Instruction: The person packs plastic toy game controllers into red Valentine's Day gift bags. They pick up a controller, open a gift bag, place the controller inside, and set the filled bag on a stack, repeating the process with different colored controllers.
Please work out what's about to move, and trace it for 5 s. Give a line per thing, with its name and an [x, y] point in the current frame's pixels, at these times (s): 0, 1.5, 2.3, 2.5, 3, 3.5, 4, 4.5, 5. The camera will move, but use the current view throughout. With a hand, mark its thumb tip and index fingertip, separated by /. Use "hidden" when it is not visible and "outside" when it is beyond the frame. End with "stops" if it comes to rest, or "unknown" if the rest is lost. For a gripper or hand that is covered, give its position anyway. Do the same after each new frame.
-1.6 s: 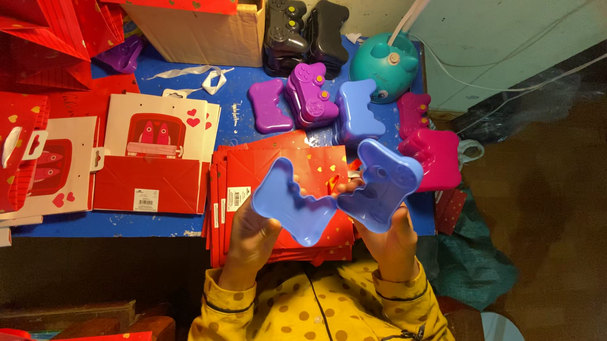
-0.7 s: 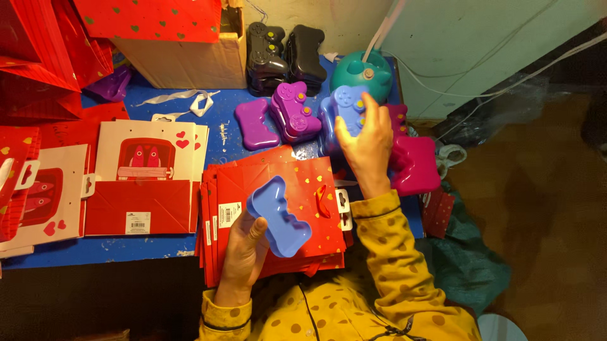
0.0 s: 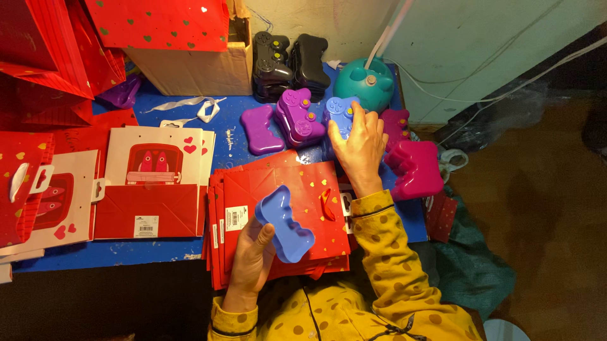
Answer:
blue controller bottom shell: [284, 224] [283, 225] [286, 226] [286, 226] [291, 222] [324, 225] [324, 204] [347, 119] [349, 120]
left hand: [271, 226]/[277, 206] [271, 227]/[276, 208] [272, 227]/[277, 208] [273, 227]/[278, 208] [273, 225]/[279, 205] [311, 252]/[321, 214] [304, 238]/[320, 216] [335, 257]/[340, 238] [335, 260]/[341, 242]
right hand: [331, 124]/[354, 103] [354, 150]/[362, 135] [362, 145]/[364, 133] [362, 147]/[365, 134] [346, 160]/[352, 142] [344, 205]/[322, 190] [352, 218]/[343, 199] [357, 147]/[365, 135] [361, 147]/[368, 135]

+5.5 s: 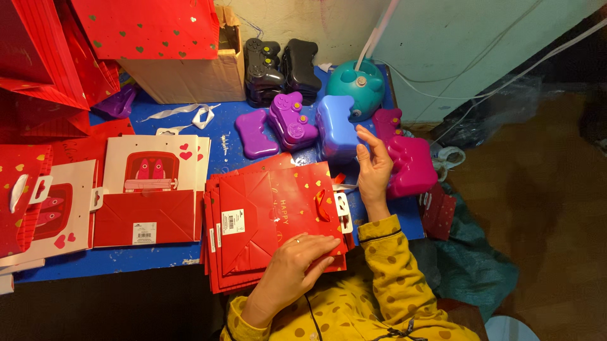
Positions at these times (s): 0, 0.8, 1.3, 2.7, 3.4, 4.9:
red Valentine's gift bag with gold hearts: [21, 197] [21, 197] [21, 197] [21, 197] [228, 149] [280, 205]
left hand: [331, 259]/[337, 242] [318, 252]/[321, 239] [269, 229]/[266, 219] [34, 221]/[7, 221] [186, 247]/[164, 214] [202, 196]/[186, 203]
right hand: [358, 145]/[359, 134] [307, 192]/[300, 183] [274, 232]/[269, 215] [220, 317]/[197, 289] [260, 196]/[237, 177] [306, 291]/[309, 277]

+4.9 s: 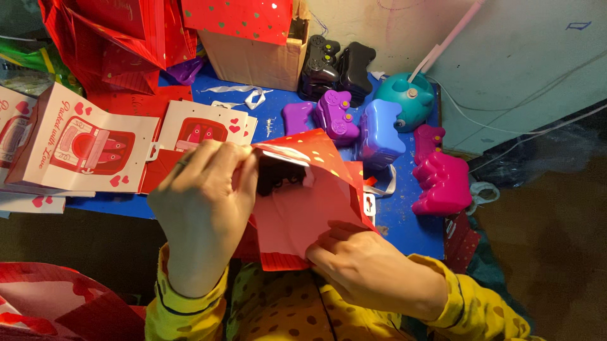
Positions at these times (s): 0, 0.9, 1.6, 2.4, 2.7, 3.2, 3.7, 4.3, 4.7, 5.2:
red Valentine's gift bag with gold hearts: [305, 197] [330, 178] [278, 159] [280, 180] [277, 176] [290, 184] [312, 155] [278, 156] [282, 165] [306, 197]
black controller top shell with buttons: [280, 175] hidden [352, 210] hidden hidden hidden hidden [318, 155] [332, 156] [384, 162]
black controller bottom shell: hidden hidden [365, 203] hidden hidden hidden hidden hidden hidden [377, 171]
left hand: [255, 158]/[241, 159] [382, 204]/[353, 211] [218, 143]/[209, 149] [237, 184]/[231, 178] [266, 249]/[257, 221] [251, 186]/[254, 174] [279, 206]/[277, 178] [240, 214]/[245, 189] [240, 221]/[247, 194] [302, 251]/[316, 221]
right hand: [321, 275]/[326, 264] [333, 223]/[343, 217] [366, 236]/[384, 188] [334, 199]/[343, 127] [323, 188]/[313, 165] [328, 182]/[324, 166] [340, 161]/[328, 147] [304, 178]/[311, 142] [318, 180]/[325, 153] [372, 207]/[410, 175]

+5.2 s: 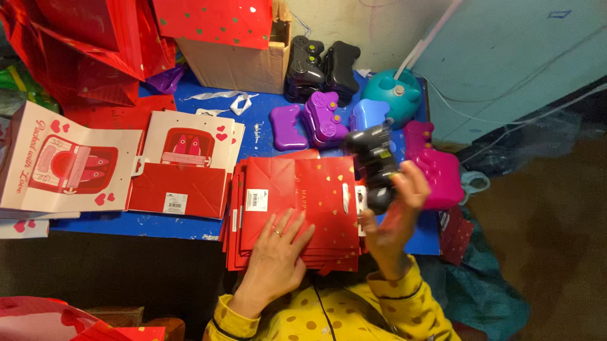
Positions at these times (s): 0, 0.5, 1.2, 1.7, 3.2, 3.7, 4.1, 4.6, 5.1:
black controller top shell with buttons: [375, 168] [305, 202] [314, 214] [315, 217] [349, 201] [349, 204] [348, 209] [307, 200] [326, 145]
black controller bottom shell: [368, 173] [301, 207] [302, 213] [303, 214] [279, 212] [287, 197] [283, 193] stops
left hand: [298, 257]/[311, 226] [308, 216]/[304, 188] [311, 230]/[293, 184] [310, 231]/[296, 186] [278, 221]/[285, 195] [296, 209]/[270, 172] [315, 215]/[313, 190] [278, 199]/[279, 180] [286, 190]/[245, 158]
right hand: [366, 210]/[402, 176] [308, 247]/[332, 202] [312, 238]/[311, 194] [310, 237]/[310, 200] [354, 219]/[332, 189] [345, 224]/[344, 193] [337, 227]/[347, 180] [347, 220]/[334, 197] [369, 165]/[359, 146]

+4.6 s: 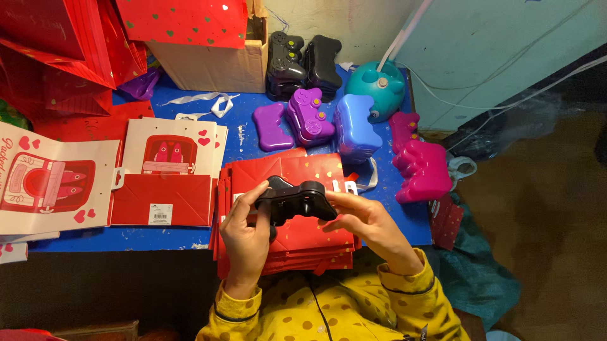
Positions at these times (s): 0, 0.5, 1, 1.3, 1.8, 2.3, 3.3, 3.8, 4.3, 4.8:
black controller top shell with buttons: [296, 202] [313, 145] [292, 48] [290, 49] stops
black controller bottom shell: [272, 194] [272, 194] [280, 197] [281, 196] [279, 196] [275, 201] [270, 183] [261, 177] [334, 46] [327, 57]
left hand: [267, 202]/[266, 183] [274, 194]/[228, 164] [284, 203]/[282, 188] [289, 207]/[286, 190] [285, 210]/[282, 195] [285, 229]/[250, 185] [271, 207]/[267, 198] [261, 208]/[242, 195] [285, 211]/[282, 200] [281, 213]/[281, 205]
right hand: [338, 218]/[323, 196] [357, 162]/[346, 143] [303, 69]/[308, 51] [301, 74]/[305, 55] [299, 72]/[299, 53] [302, 89]/[297, 72] [274, 219]/[265, 190] [283, 206]/[275, 172] [338, 73]/[348, 46] [335, 83]/[339, 56]

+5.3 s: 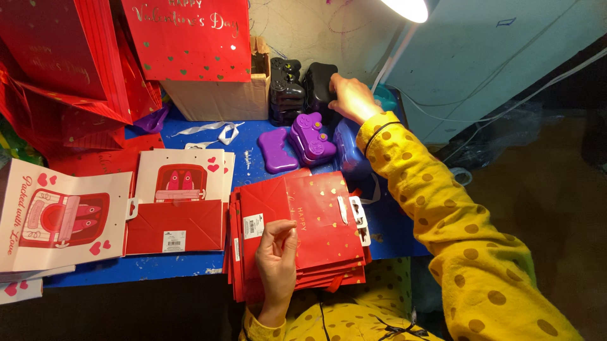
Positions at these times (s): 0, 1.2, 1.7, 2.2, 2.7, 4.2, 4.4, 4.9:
white Packed with Love gift bag: [62, 217] [62, 217] [62, 217] [61, 216] [72, 240] [246, 183] [276, 173] [284, 183]
left hand: [295, 232]/[295, 227] [231, 244]/[228, 238] [155, 234]/[117, 226] [107, 230]/[108, 230] [159, 232]/[130, 226] [261, 204]/[263, 191] [276, 192]/[281, 176] [335, 220]/[339, 206]
right hand: [330, 107]/[335, 89] [272, 276]/[254, 252] [244, 307]/[221, 281] [240, 291]/[222, 268] [234, 276]/[214, 253] [290, 227]/[294, 220] [294, 208]/[277, 193] [295, 207]/[287, 198]

